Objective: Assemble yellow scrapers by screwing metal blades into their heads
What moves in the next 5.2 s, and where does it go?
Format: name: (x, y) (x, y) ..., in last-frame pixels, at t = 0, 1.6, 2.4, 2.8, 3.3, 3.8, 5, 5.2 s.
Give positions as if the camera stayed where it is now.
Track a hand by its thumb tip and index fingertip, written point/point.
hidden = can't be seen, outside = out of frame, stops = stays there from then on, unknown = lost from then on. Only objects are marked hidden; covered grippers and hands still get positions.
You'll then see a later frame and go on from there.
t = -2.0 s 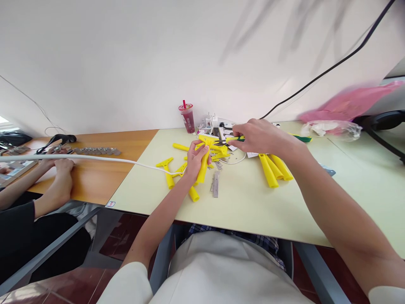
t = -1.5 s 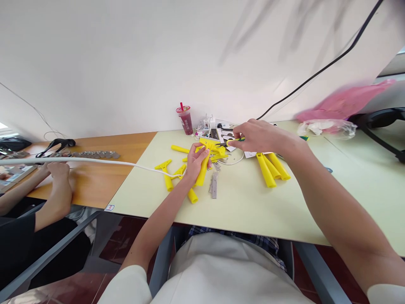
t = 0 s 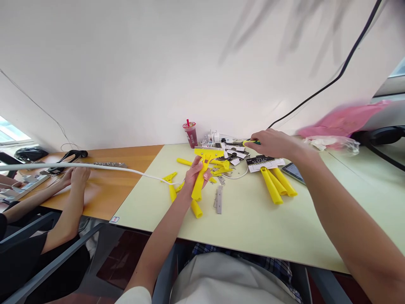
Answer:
green and yellow screwdriver: (249, 141) hidden (225, 149) (248, 127) (246, 132) (247, 124) (257, 117) (257, 117)
yellow scraper: (202, 174) (202, 171) (202, 171) (208, 142) (215, 109) (217, 117) (228, 138) (230, 142)
printed cardboard blade sleeve: hidden hidden (221, 150) (235, 136) (234, 141) (225, 140) (231, 136) (232, 135)
left hand: (205, 162)/(203, 158) (205, 158)/(202, 155) (202, 155)/(201, 157) (209, 127)/(206, 127) (216, 97)/(205, 91) (220, 105)/(210, 102) (235, 123)/(229, 123) (238, 129)/(231, 131)

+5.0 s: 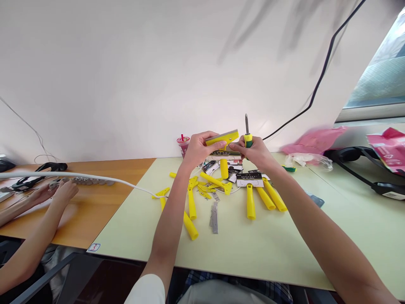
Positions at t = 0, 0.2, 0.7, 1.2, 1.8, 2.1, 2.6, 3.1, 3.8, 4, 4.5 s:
green and yellow screwdriver: (248, 138) (249, 137) (248, 137) (237, 144) (239, 141) (244, 136) (249, 134) (246, 146) (254, 165) (258, 165) (247, 157)
yellow scraper: (223, 155) (225, 159) (225, 167) (225, 167) (229, 165) (236, 164) (222, 158) (226, 175) (245, 194) stops
printed cardboard blade sleeve: (225, 153) (226, 152) (226, 150) (222, 149) (220, 148) (223, 146) (223, 140) (229, 157) (249, 180) stops
left hand: (230, 142)/(224, 142) (233, 148)/(226, 149) (231, 158)/(224, 157) (230, 153)/(220, 156) (229, 148)/(220, 148) (224, 137)/(221, 139) (221, 141)/(218, 140) (227, 154)/(225, 154) (224, 167)/(219, 167) (216, 163)/(211, 162) (214, 186)/(217, 181)
right hand: (225, 145)/(244, 148) (227, 144)/(245, 146) (228, 141)/(243, 144) (232, 143)/(235, 152) (227, 152)/(231, 143) (230, 140)/(238, 141) (234, 141)/(243, 137) (234, 158)/(244, 152) (252, 178)/(253, 169) (254, 177)/(257, 168) (241, 165)/(246, 160)

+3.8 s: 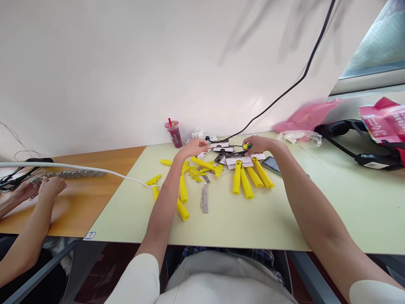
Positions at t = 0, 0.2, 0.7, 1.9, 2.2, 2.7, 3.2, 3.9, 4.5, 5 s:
green and yellow screwdriver: (245, 146) (249, 145) (237, 137) (239, 116) (233, 125) (231, 121) (250, 109) (244, 115) (241, 118) (231, 129)
yellow scraper: (208, 165) (208, 165) (211, 168) (213, 148) (214, 159) (211, 146) (228, 134) (229, 141) (228, 145) (221, 157)
yellow plastic clamp plate: hidden hidden hidden hidden hidden hidden hidden (206, 167) (207, 160) (200, 119)
left hand: (214, 150)/(209, 150) (205, 147)/(201, 146) (205, 170)/(209, 165) (219, 151)/(225, 135) (217, 145)/(215, 146) (215, 122)/(209, 129) (214, 165)/(211, 159) (209, 170)/(210, 166) (206, 160)/(207, 160) (202, 120)/(197, 120)
right hand: (243, 159)/(244, 149) (245, 158)/(248, 149) (231, 147)/(237, 141) (218, 133)/(235, 123) (216, 144)/(230, 133) (213, 125)/(225, 130) (233, 115)/(244, 118) (227, 121)/(238, 123) (225, 125)/(237, 128) (217, 138)/(227, 140)

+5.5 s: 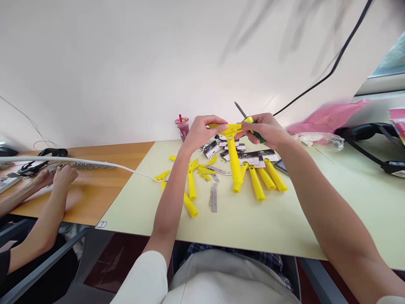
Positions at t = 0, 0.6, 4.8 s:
green and yellow screwdriver: (249, 122) (250, 119) (239, 157)
yellow scraper: (233, 152) (230, 148) (234, 170)
yellow plastic clamp plate: (221, 127) (225, 125) (223, 154)
right hand: (233, 127)/(242, 129) (234, 122)/(244, 127) (226, 154)/(234, 160)

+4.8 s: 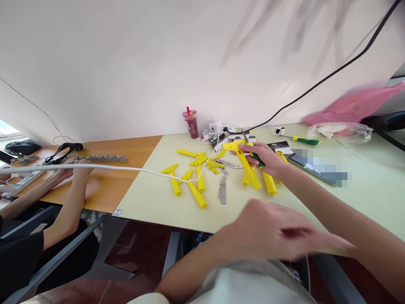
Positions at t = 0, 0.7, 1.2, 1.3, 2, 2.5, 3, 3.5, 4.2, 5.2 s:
green and yellow screwdriver: (251, 149) (260, 171) (258, 174) (258, 174) (254, 172) stops
yellow scraper: (245, 163) (254, 180) (252, 182) (252, 182) (250, 185) (251, 189) stops
yellow plastic clamp plate: (233, 146) (245, 159) (242, 161) (242, 160) (236, 166) (235, 171) stops
thin metal scraper blades: (223, 190) (220, 182) (226, 176) (228, 172) (229, 153) (232, 167) (232, 166) (233, 165) (240, 165) (238, 166)
right hand: (236, 146)/(245, 152) (248, 159)/(253, 169) (246, 161)/(248, 171) (246, 161)/(247, 171) (240, 166)/(245, 174) (237, 170)/(243, 177) unknown

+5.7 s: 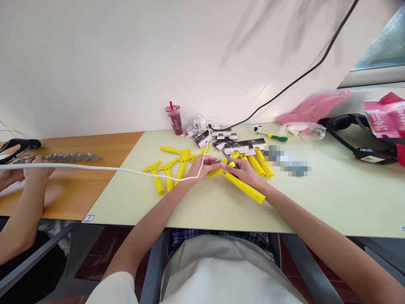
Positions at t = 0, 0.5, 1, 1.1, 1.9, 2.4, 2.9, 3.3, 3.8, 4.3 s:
green and yellow screwdriver: (233, 165) (233, 164) (234, 163) (235, 162) (243, 161) (242, 161) (236, 164) (232, 169) (234, 167) (233, 166)
yellow scraper: (239, 182) (242, 181) (244, 178) (245, 178) (241, 174) (240, 172) (238, 180) (233, 185) stops
yellow plastic clamp plate: (218, 170) (220, 172) (222, 171) (222, 170) (225, 158) (227, 155) (221, 165) (216, 171) (218, 168) (219, 166)
thin metal scraper blades: (218, 161) (216, 167) (214, 172) (214, 170) (209, 164) (214, 164) (210, 169) (214, 167) (216, 164) (220, 161)
right hand: (219, 166)/(230, 173) (220, 168)/(229, 173) (221, 165)/(231, 171) (222, 163)/(232, 169) (231, 154)/(236, 163) (233, 150)/(236, 159) (224, 160)/(231, 169) (219, 168)/(227, 174) (220, 164)/(229, 171) (220, 165)/(228, 170)

